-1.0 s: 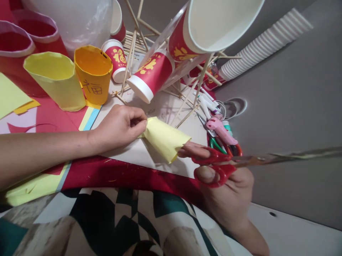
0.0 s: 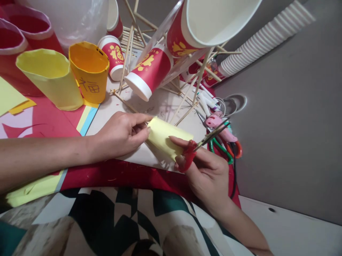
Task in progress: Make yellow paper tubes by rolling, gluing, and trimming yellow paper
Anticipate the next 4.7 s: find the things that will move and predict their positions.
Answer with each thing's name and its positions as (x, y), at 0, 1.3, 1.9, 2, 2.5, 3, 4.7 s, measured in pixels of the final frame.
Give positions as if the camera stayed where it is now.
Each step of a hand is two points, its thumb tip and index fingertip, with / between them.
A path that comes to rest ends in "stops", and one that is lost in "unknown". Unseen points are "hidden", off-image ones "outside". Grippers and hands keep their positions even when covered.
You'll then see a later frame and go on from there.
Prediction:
yellow paper tube: (167, 139) (168, 137) (169, 138) (167, 139) (163, 140) (138, 135) (117, 143)
small red-handled scissors: (198, 146) (202, 144) (225, 130) (227, 130) (298, 137) (212, 132) (168, 151)
left hand: (149, 130)/(155, 123) (160, 145)/(157, 110) (166, 133)/(162, 110) (166, 131)/(162, 112) (152, 115)/(161, 121) (146, 110)/(158, 122) (139, 102)/(150, 132)
right hand: (173, 155)/(170, 140) (174, 155)/(171, 138) (211, 141)/(188, 135) (211, 144)/(188, 136) (254, 154)/(213, 135) (194, 139)/(185, 148) (160, 167)/(175, 166)

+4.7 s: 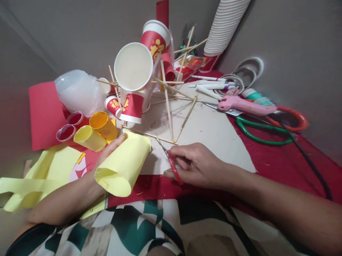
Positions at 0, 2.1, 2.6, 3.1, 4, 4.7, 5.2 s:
yellow paper tube: (125, 164) (131, 169) (130, 170) (129, 168) (133, 170) (132, 170) hidden
small red-handled scissors: (169, 158) (166, 161) (167, 160) (166, 159) (167, 163) (169, 165) (170, 154)
left hand: (130, 133)/(146, 148) (134, 141)/(147, 151) (132, 143)/(143, 149) (133, 141)/(145, 150) (148, 145)/(142, 153) (146, 142)/(142, 155) unknown
right hand: (164, 173)/(182, 169) (161, 174)/(187, 171) (161, 172)/(187, 171) (164, 168)/(185, 173) (167, 176)/(188, 172) (171, 174)/(190, 174) (168, 164)/(187, 170)

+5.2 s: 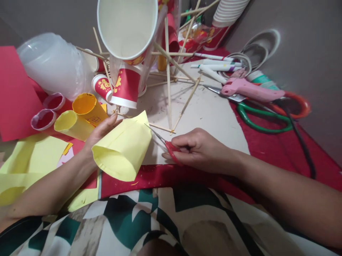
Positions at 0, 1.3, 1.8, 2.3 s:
right hand: (165, 155)/(185, 160) (160, 168)/(182, 163) (158, 165)/(183, 162) (159, 164)/(188, 159)

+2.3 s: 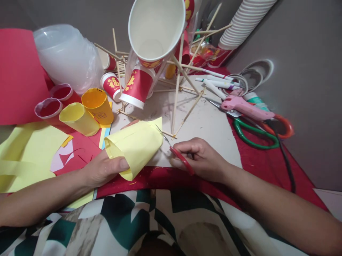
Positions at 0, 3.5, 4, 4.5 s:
left hand: (130, 159)/(144, 131) (135, 174)/(142, 124) unknown

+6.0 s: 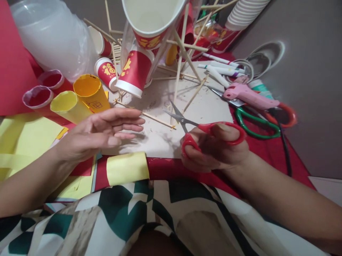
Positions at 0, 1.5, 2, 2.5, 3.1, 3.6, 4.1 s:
yellow paper tube: (127, 169) (127, 169) (127, 169) (126, 159) (126, 144) (117, 144) (117, 144)
small red-handled scissors: (200, 130) hidden (192, 147) (189, 144) (186, 151) (191, 157) (187, 154)
left hand: (121, 143)/(141, 115) (75, 134)/(87, 124) (101, 183)/(106, 176) (115, 170)/(107, 178) (153, 144)/(154, 127) (148, 115)/(147, 118) (90, 127)/(87, 107)

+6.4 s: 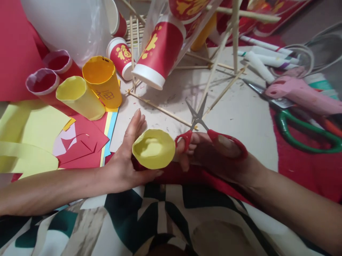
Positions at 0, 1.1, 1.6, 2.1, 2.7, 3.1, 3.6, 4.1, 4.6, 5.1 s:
yellow paper tube: (153, 149) (161, 152) (169, 153) (167, 150) (170, 143) (169, 143) (169, 143) (169, 146) (171, 145) (173, 147)
small red-handled scissors: (204, 133) hidden hidden (220, 129) (238, 114) (229, 116) (226, 118) (227, 118) (232, 115) (231, 117)
left hand: (161, 176)/(135, 114) (182, 178)/(149, 108) (181, 176)/(153, 108) unknown

